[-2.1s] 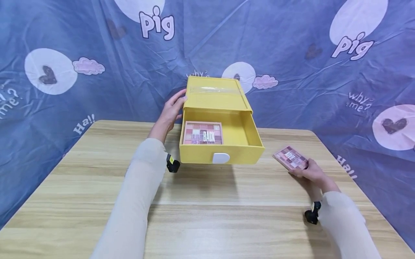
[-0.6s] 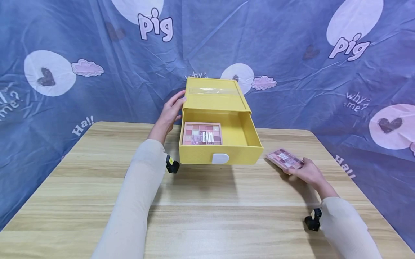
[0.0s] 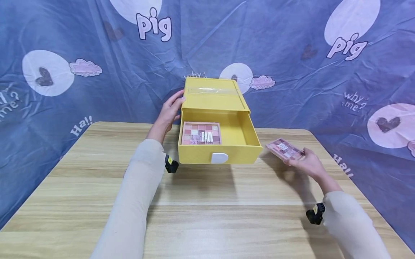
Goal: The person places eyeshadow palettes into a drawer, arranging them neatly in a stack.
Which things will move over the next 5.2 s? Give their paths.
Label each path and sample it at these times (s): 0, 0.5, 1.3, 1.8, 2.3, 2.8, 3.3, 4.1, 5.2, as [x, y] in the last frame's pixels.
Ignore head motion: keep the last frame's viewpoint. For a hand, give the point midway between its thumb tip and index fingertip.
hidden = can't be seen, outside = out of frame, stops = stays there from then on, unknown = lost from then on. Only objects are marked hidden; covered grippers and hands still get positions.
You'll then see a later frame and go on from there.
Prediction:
pink eyeshadow palette: [284, 150] [284, 141] [288, 118] [281, 103] [263, 98] [242, 102] [226, 109] [212, 122] [207, 128]
right hand: [303, 156] [302, 146] [307, 122] [303, 105] [284, 101] [263, 103] [246, 110] [232, 122] [226, 128]

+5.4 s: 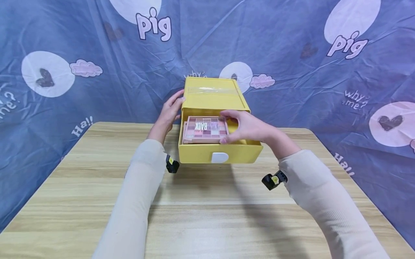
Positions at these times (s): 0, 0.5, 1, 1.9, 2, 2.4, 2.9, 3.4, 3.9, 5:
right hand: [225, 127] [220, 129] [219, 131] [225, 120] [226, 120] [231, 126] [234, 154] [225, 173] [221, 171] [224, 160]

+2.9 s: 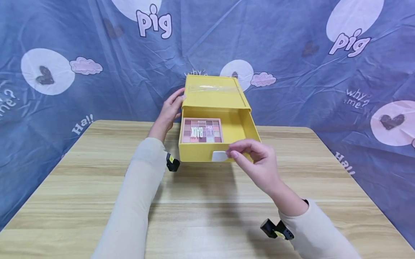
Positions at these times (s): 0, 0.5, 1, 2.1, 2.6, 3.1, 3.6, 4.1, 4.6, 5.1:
pink eyeshadow palette: [202, 131] [202, 131] [202, 131] [202, 127] [202, 120] [201, 114] [201, 110] hidden hidden hidden
yellow drawer with white handle: [220, 140] [220, 140] [220, 140] [219, 136] [219, 129] [217, 123] [216, 120] [216, 118] stops
right hand: [234, 153] [225, 171] [221, 170] [224, 159] [220, 148] [221, 139] [220, 132] [219, 127] stops

